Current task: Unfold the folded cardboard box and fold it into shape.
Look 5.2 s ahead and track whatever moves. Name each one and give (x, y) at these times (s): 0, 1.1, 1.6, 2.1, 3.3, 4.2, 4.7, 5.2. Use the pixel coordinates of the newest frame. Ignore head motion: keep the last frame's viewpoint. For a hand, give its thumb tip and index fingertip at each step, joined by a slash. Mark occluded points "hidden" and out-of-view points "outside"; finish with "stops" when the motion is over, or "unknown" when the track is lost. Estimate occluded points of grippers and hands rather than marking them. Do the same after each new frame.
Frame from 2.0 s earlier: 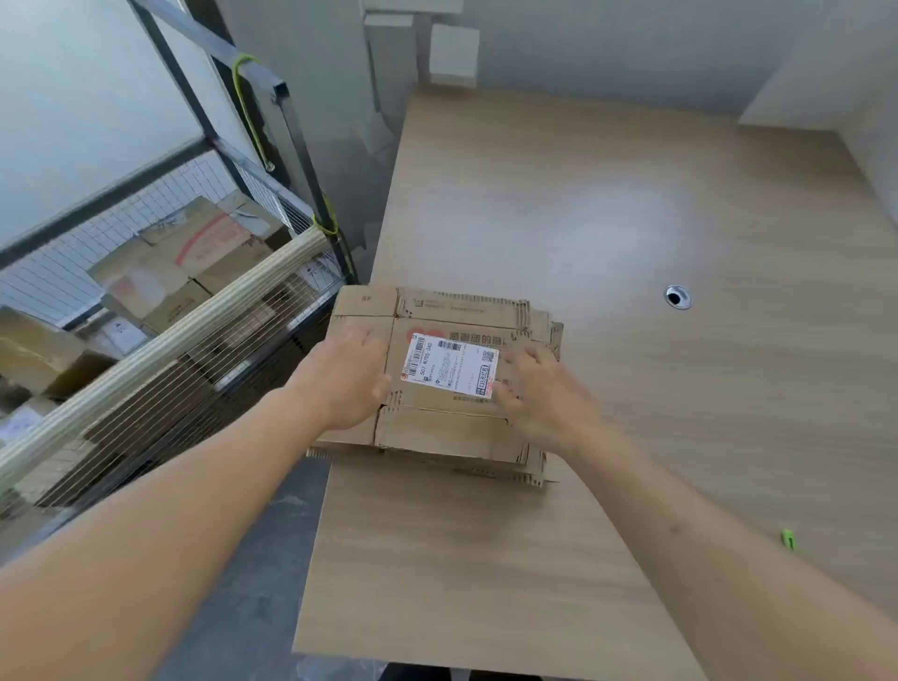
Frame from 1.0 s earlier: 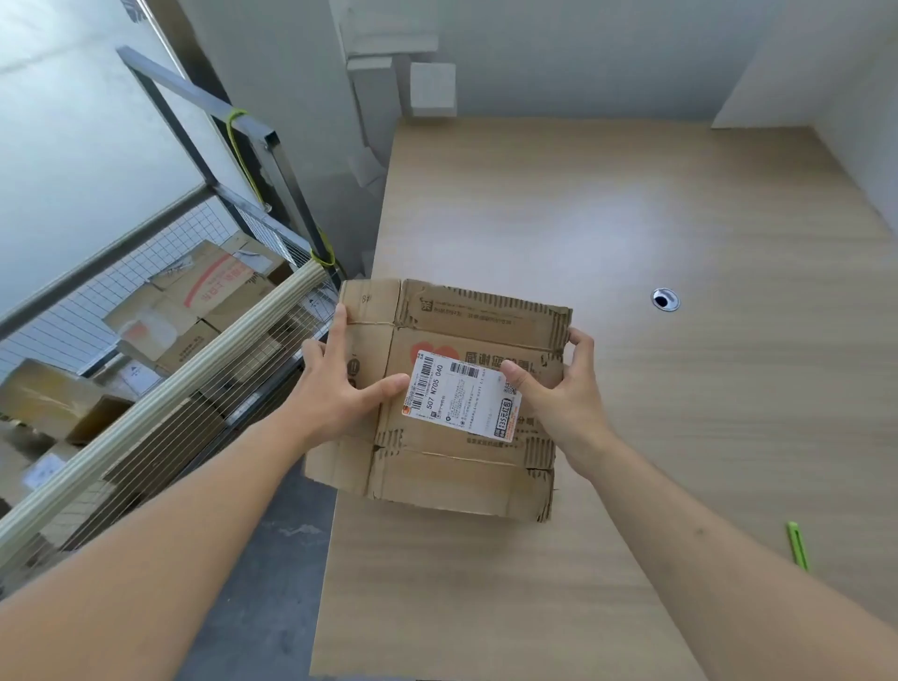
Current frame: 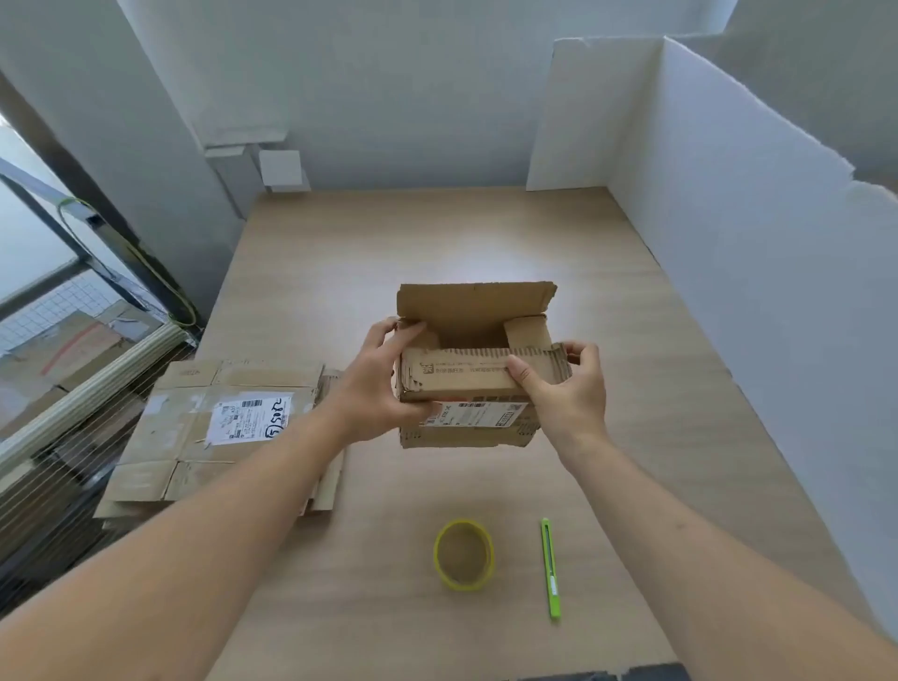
small brown cardboard box: (474, 365) (448, 422) (464, 422) (492, 426) (454, 454) stops
yellow roll of clear tape: (463, 553) (463, 553) (463, 553) (467, 557) (446, 440) (448, 422) (455, 413) (459, 415)
left hand: (433, 410)/(426, 324) (446, 436)/(446, 388) (467, 449)/(462, 388) (476, 524)/(474, 505) (458, 454)/(451, 411) (454, 416)/(470, 396) (483, 419)/(492, 382) (491, 418)/(494, 380)
right hand: (509, 358)/(552, 348) (504, 410)/(488, 423) (478, 419)/(487, 398) (503, 426)/(512, 406) (487, 445)/(469, 424) (522, 421)/(520, 425) (533, 427)/(534, 432) (505, 431)/(507, 439)

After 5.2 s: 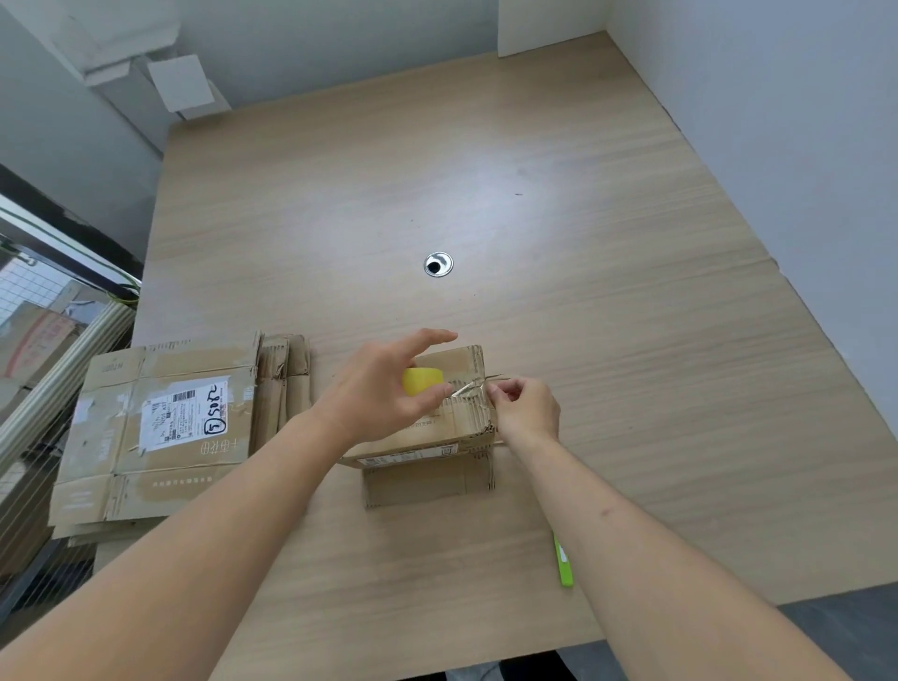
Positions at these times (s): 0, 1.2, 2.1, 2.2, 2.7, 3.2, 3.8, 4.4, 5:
small brown cardboard box: (425, 424) (402, 429) (382, 429) (383, 427) (372, 414) (368, 384) (435, 409) (390, 407) (399, 416)
yellow roll of clear tape: (420, 381) (315, 435) (289, 469) (293, 469) (312, 477) (335, 469) (396, 474) (386, 486) (387, 494)
green utility knife: (561, 559) (561, 559) (561, 559) (561, 559) (561, 559) (561, 559) hidden hidden (524, 535)
left hand: (453, 385)/(454, 334) (365, 389)/(374, 344) (343, 429)/(341, 374) (344, 427)/(344, 377) (353, 432)/(355, 391) (366, 430)/(350, 381) (405, 446)/(381, 393) (390, 456)/(367, 413) (395, 468)/(360, 419)
right hand: (488, 384)/(491, 394) (493, 372)/(487, 373) (489, 367)/(488, 375) (490, 365)/(488, 373) (363, 406)/(444, 372) (369, 388)/(439, 333) (475, 403)/(486, 382) (432, 403)/(440, 363) (526, 519)/(549, 510)

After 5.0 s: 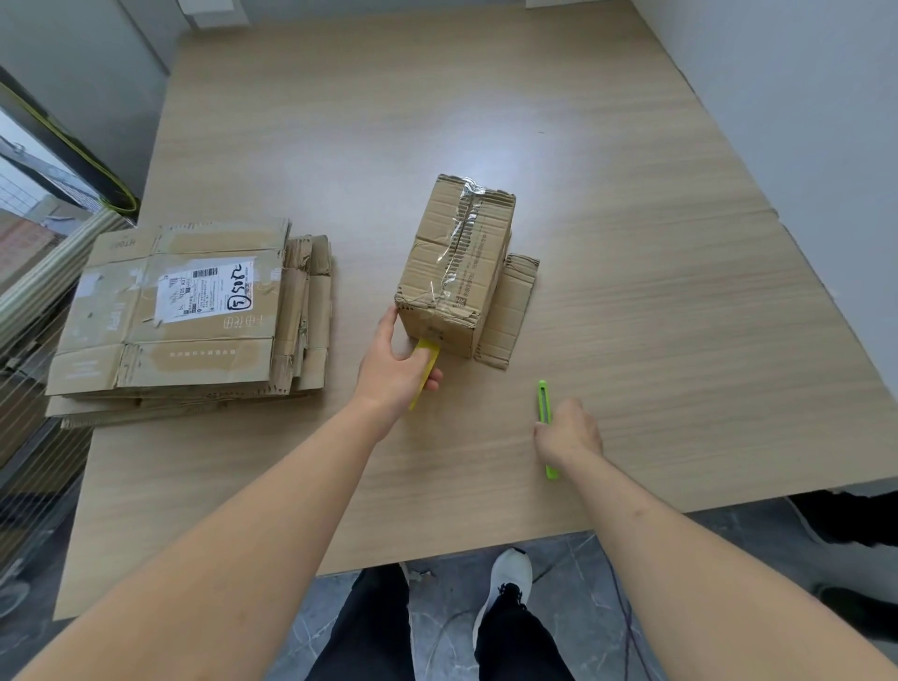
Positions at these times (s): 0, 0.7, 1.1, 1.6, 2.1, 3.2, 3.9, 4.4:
small brown cardboard box: (457, 267) (446, 261) (446, 261) (446, 261) (446, 261) (446, 261) (446, 261) (429, 234)
yellow roll of clear tape: (424, 368) (427, 370) (421, 381) (417, 362) (412, 364) (391, 362) (385, 339) (357, 299)
green utility knife: (546, 427) (520, 328) (494, 333) (439, 339) (432, 342) (452, 368) (462, 404) (462, 404)
left hand: (430, 348)/(393, 305) (420, 346)/(412, 341) (415, 345)/(415, 349) (407, 347)/(407, 349) (409, 343)/(409, 350) (398, 349)/(400, 356) (390, 322)/(389, 327) (364, 281)/(362, 288)
right hand: (541, 423)/(563, 418) (528, 351)/(517, 344) (505, 349)/(507, 353) (467, 346)/(474, 351) (457, 348)/(463, 353) (469, 365)/(470, 369) (433, 371)/(444, 373) (442, 308)/(423, 285)

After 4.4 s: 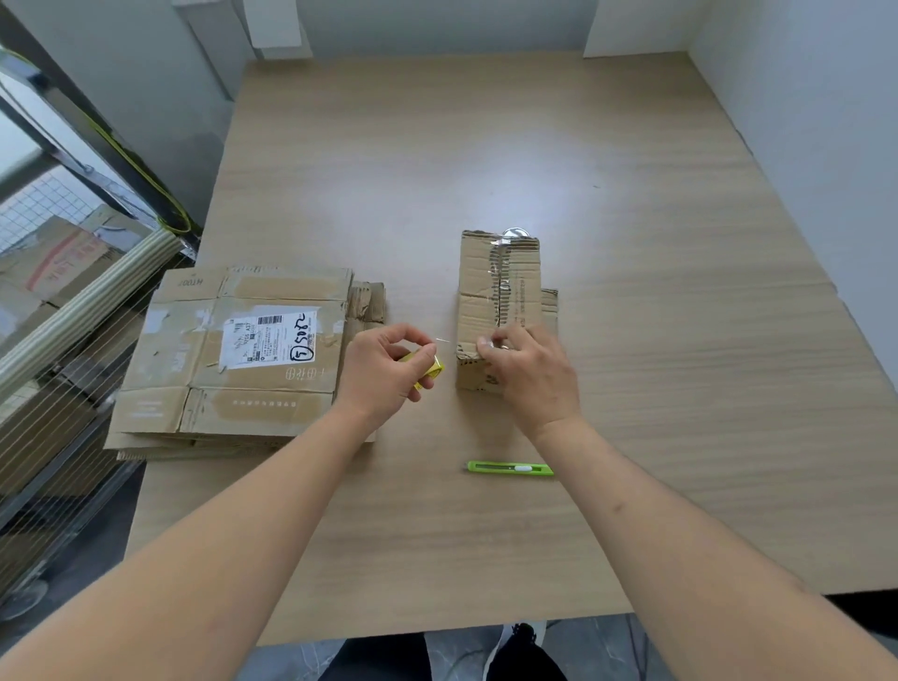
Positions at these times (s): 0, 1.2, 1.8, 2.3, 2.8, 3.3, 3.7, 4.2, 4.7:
small brown cardboard box: (500, 306) (505, 312) (505, 312) (500, 302) (502, 301) (503, 303) (511, 299) (513, 290) (510, 298)
yellow roll of clear tape: (424, 366) (454, 400) (440, 370) (445, 358) (448, 357) (448, 358) (472, 359) (447, 364) (448, 365)
left hand: (432, 349)/(430, 355) (467, 388)/(471, 339) (474, 364)/(476, 320) (464, 355)/(473, 326) (468, 356)/(475, 328) (470, 355)/(475, 326) (498, 362)/(499, 330) (469, 360)/(468, 350) (461, 356)/(460, 360)
right hand: (501, 373)/(485, 351) (566, 339)/(566, 358) (570, 344)/(567, 349) (547, 345)/(549, 351) (549, 346)/(551, 344) (531, 353)/(531, 348) (513, 358)/(506, 353) (517, 341)/(511, 337) (506, 471)/(509, 449)

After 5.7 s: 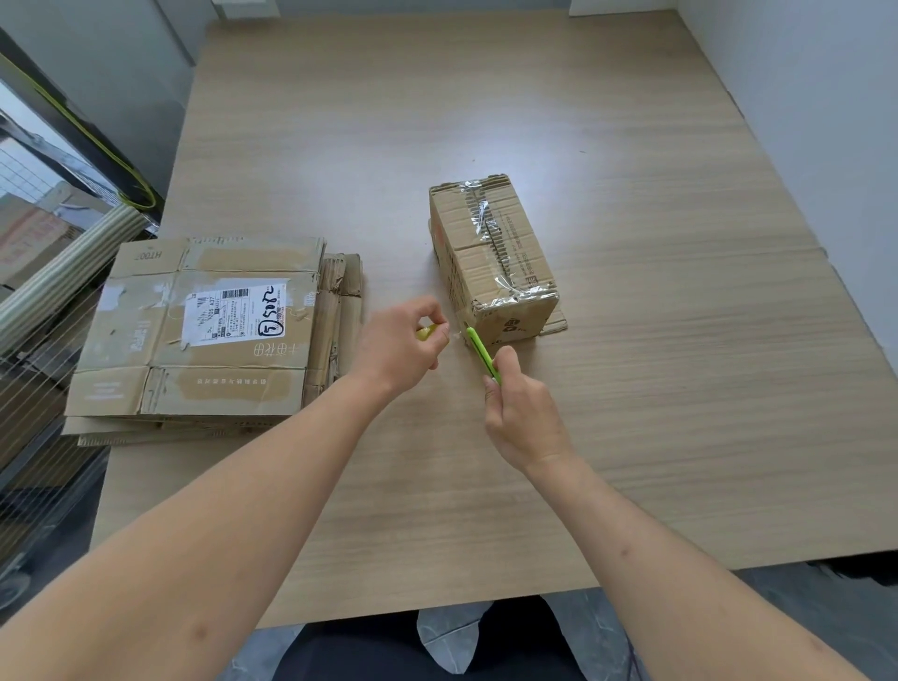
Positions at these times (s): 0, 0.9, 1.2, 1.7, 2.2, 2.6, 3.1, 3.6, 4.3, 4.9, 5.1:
small brown cardboard box: (492, 261) (492, 261) (492, 261) (492, 261) (485, 249) (494, 242) (524, 265) (526, 265) (492, 265) (498, 270) (498, 270)
yellow roll of clear tape: (425, 333) (430, 334) (418, 333) (414, 329) (423, 318) (428, 312) (435, 304) (406, 281) (437, 321) (480, 330) (456, 331)
green utility knife: (484, 355) (477, 366) (474, 402) (476, 418) stops
left hand: (444, 324)/(440, 331) (449, 327)/(445, 334) (436, 328)/(435, 336) (433, 324)/(433, 330) (440, 318)/(437, 322) (428, 322)/(417, 319) (444, 292)/(444, 296) (415, 272)/(416, 275) (455, 307)/(451, 312) (483, 343)/(514, 311) (488, 320)/(497, 278)
right hand: (491, 379)/(495, 373) (497, 393)/(488, 372) (486, 408)/(494, 407) (475, 368)/(484, 372) (471, 314)/(486, 306) (500, 308)/(505, 303) (568, 313)/(550, 288) (454, 304)/(496, 254) (501, 305)/(483, 281) (523, 311)/(525, 314) (549, 303)/(556, 310)

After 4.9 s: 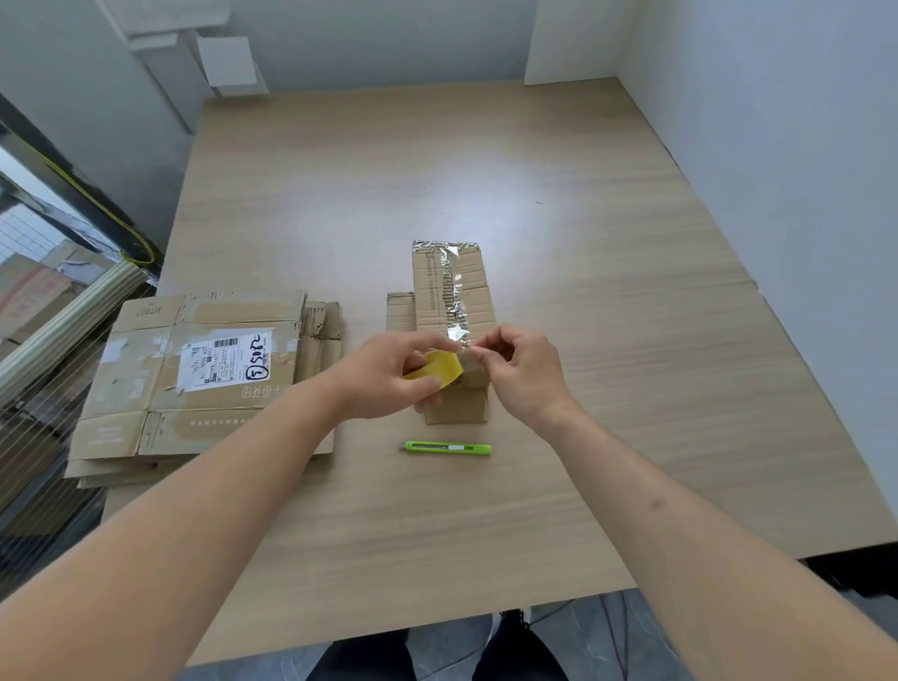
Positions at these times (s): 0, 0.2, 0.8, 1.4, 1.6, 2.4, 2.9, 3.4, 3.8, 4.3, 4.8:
small brown cardboard box: (452, 316) (452, 316) (452, 316) (456, 307) (456, 307) (483, 302) stops
yellow roll of clear tape: (435, 369) (413, 371) (401, 355) (403, 345) (403, 346) (450, 357) (420, 359) (422, 348) (422, 348) (420, 342) (423, 338)
green utility knife: (448, 448) (448, 448) (448, 448) (448, 448) (448, 448) (448, 448) (448, 448) (448, 448) (456, 438) (493, 384) (472, 362)
left hand: (438, 381)/(463, 352) (439, 361)/(447, 325) (427, 354)/(438, 322) (425, 349)/(434, 320) (424, 350)/(434, 321) (466, 362)/(478, 327) (435, 351)/(432, 344) (434, 342)/(433, 343) (433, 341)/(432, 342) (437, 336)/(433, 337) (439, 337)/(437, 337)
right hand: (474, 351)/(475, 354) (496, 343)/(501, 349) (516, 346)/(517, 351) (499, 351)/(504, 351) (503, 355)/(505, 357) (481, 353)/(475, 349) (484, 336)/(485, 348) (458, 418)/(463, 412) (467, 442)/(471, 436) (496, 393)/(491, 373) (477, 373)/(475, 355)

